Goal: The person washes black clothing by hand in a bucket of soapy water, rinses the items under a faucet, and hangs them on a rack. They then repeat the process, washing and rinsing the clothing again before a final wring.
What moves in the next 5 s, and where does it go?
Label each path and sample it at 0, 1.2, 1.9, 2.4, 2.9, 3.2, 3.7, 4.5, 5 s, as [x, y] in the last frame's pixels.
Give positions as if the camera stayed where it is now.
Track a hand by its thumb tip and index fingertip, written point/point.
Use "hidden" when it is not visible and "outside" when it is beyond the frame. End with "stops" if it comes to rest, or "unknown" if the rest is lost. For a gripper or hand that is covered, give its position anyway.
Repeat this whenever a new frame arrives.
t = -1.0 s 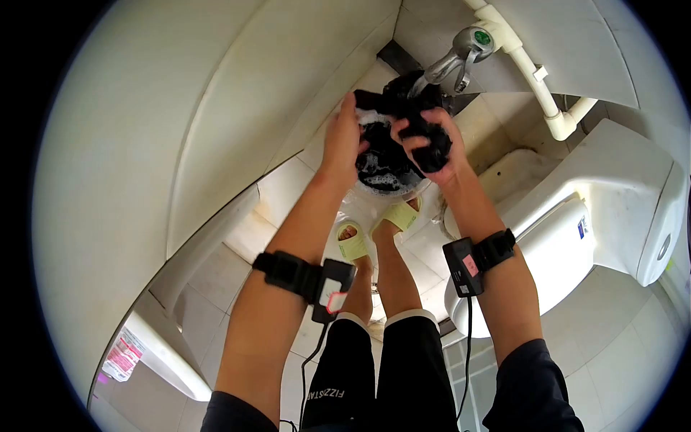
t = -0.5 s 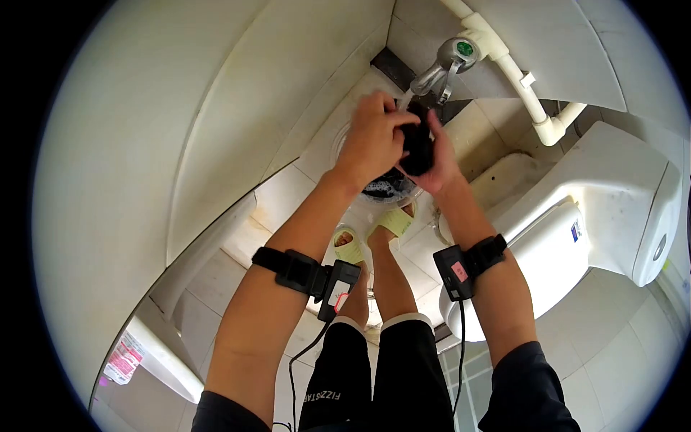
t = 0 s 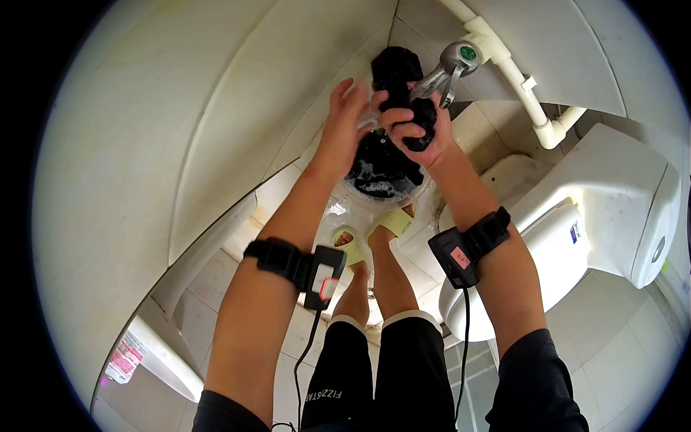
wet black garment: [403, 95] [406, 113] [405, 104] [400, 89] [412, 112] [400, 111] [381, 109] [403, 104] [400, 108]
left hand: [351, 81]/[365, 83] [379, 62]/[390, 75] [409, 84]/[399, 71] [395, 58]/[399, 60] [419, 57]/[424, 67] [443, 77]/[427, 77] [367, 52]/[371, 64] [415, 73]/[400, 65] [394, 75]/[398, 73]
right hand: [416, 83]/[384, 86] [404, 110]/[388, 119] [380, 121]/[382, 130] [397, 99]/[395, 101] [424, 92]/[397, 97] [379, 118]/[387, 114] [377, 111]/[389, 95] [379, 126]/[387, 117] [385, 136]/[392, 124]

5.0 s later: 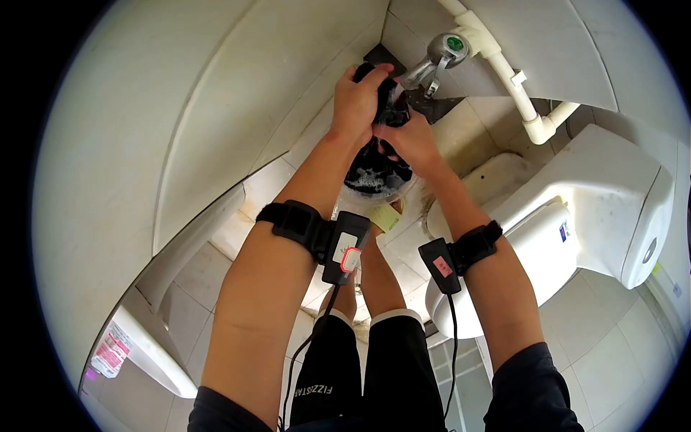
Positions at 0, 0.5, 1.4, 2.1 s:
wet black garment: [388, 102] [375, 93] [423, 202] [382, 198]
left hand: [383, 68]/[387, 67] [349, 32]/[373, 53] [375, 123]/[396, 111] [388, 146]/[377, 151]
right hand: [372, 129]/[380, 118] [364, 104]/[378, 84] [428, 224]/[404, 223] [349, 229]/[363, 221]

